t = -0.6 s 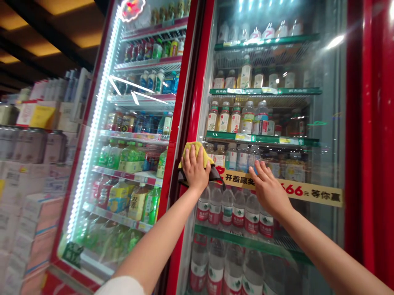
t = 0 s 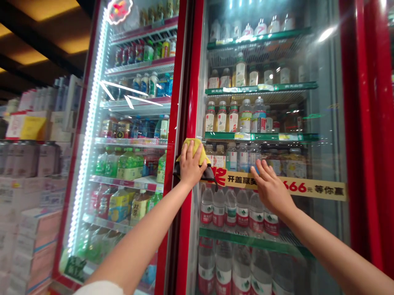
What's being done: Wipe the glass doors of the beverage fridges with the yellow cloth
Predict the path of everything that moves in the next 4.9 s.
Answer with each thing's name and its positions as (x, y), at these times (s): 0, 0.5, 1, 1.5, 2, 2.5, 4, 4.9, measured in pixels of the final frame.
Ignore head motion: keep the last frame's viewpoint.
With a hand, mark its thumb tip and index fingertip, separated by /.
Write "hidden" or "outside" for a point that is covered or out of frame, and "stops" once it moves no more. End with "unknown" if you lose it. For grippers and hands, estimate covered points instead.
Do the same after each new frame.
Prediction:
yellow cloth with grey backing: (193, 159) (199, 153) (231, 151) (262, 154) (279, 149) (296, 137) (321, 122) (298, 141)
left hand: (203, 158)/(200, 144) (218, 154)/(219, 139) (248, 153)/(245, 136) (278, 165)/(284, 141) (281, 167)/(307, 149) (308, 155)/(335, 135) (329, 130)/(358, 124) (313, 150)/(321, 142)
right hand: (261, 182)/(249, 167) (260, 181)/(248, 168) (302, 186)/(288, 172) (309, 187)/(294, 175) (344, 166)/(324, 162) (373, 160)/(346, 153) outside (374, 124)/(351, 97)

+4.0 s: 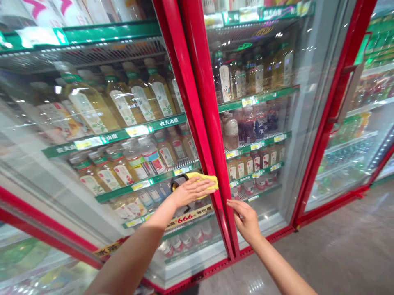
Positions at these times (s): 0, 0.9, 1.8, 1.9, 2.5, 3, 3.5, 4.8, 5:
yellow cloth with grey backing: (196, 185) (188, 192) (157, 213) (167, 210) (143, 214) (125, 225) (110, 245) (97, 260) (89, 251)
left hand: (200, 191)/(213, 188) (197, 199)/(201, 191) (172, 214)/(171, 201) (176, 215)/(179, 202) (157, 219)/(152, 207) (143, 230)/(135, 218) (129, 241)/(115, 231) (116, 250)/(87, 250) (110, 244)/(82, 240)
right hand: (236, 209)/(225, 205) (216, 196)/(204, 178) (201, 205)/(184, 191) (197, 207)/(179, 195) (182, 216)/(164, 207) (169, 224)/(149, 216) unknown

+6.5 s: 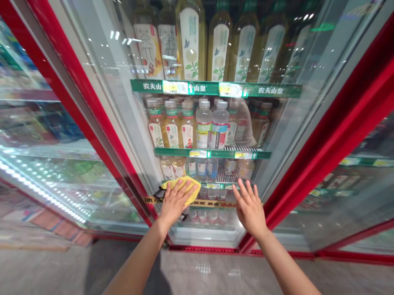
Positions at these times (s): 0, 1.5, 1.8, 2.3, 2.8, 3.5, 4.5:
yellow cloth with grey backing: (180, 191) (229, 184) (245, 182) (248, 187) (246, 188) (272, 175) (252, 186)
left hand: (190, 198)/(197, 185) (239, 191)/(252, 181) (254, 190)/(270, 182) (254, 194)/(272, 192) (250, 195)/(268, 196) (277, 189)/(297, 189) (259, 194)/(275, 187)
right hand: (241, 202)/(233, 188) (274, 209)/(271, 190) (280, 209)/(279, 191) (284, 217)/(275, 197) (290, 222)/(280, 200) (311, 224)/(310, 202) (309, 221)/(304, 200)

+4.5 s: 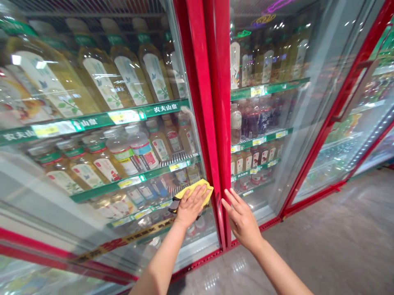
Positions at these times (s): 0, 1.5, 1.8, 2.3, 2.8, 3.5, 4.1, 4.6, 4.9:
yellow cloth with grey backing: (193, 197) (163, 198) (151, 222) (124, 230) (112, 232) (96, 257) (68, 265) (31, 259) (72, 272)
left hand: (203, 200)/(210, 190) (176, 206)/(178, 192) (167, 223)/(165, 209) (148, 226)/(136, 213) (137, 228)/(123, 216) (117, 247)/(95, 240) (88, 254)/(48, 262) (60, 246)/(6, 254) (96, 260)/(61, 260)
right hand: (233, 212)/(220, 198) (198, 206)/(180, 193) (194, 213)/(174, 203) (175, 216)/(153, 206) (162, 224)/(139, 215) (140, 241)/(112, 235) (128, 248)/(97, 245) (107, 250)/(69, 248) (105, 257)/(64, 256)

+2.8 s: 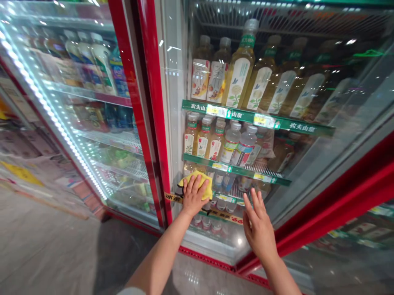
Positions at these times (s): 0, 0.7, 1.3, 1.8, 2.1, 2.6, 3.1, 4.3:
yellow cloth with grey backing: (196, 187) (180, 195) (172, 190) (168, 174) (169, 194) (166, 171) (173, 187) (195, 194)
left hand: (209, 196)/(208, 182) (190, 198)/(185, 184) (180, 191)/(167, 180) (178, 176)/(163, 164) (178, 197)/(170, 184) (180, 177)/(171, 162) (185, 192)/(183, 179) (204, 203)/(209, 190)
right hand: (248, 213)/(245, 196) (226, 212)/(221, 196) (216, 210)/(207, 195) (206, 202)/(198, 186) (202, 204)/(192, 188) (198, 198)/(192, 181) (212, 207)/(207, 190) (243, 218)/(240, 201)

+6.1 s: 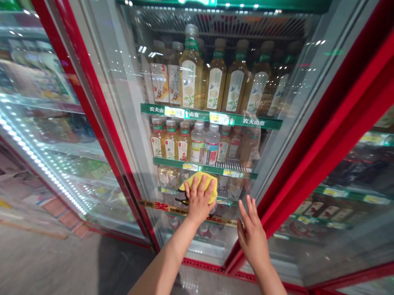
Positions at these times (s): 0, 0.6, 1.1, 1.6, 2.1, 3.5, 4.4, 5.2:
yellow cloth with grey backing: (199, 188) (214, 185) (221, 190) (226, 197) (232, 199) (259, 181) (243, 173) (222, 179)
left hand: (214, 198)/(215, 182) (229, 195)/(229, 178) (232, 202)/(239, 187) (234, 207)/(250, 200) (240, 206)/(254, 205) (272, 197)/(290, 190) (256, 188)/(269, 174) (236, 187)/(243, 173)
right hand: (242, 221)/(240, 202) (255, 222)/(253, 202) (262, 227)/(260, 207) (268, 231)/(265, 210) (274, 234)/(268, 213) (291, 227)/(297, 205) (285, 222)/(287, 201) (282, 215)/(284, 194)

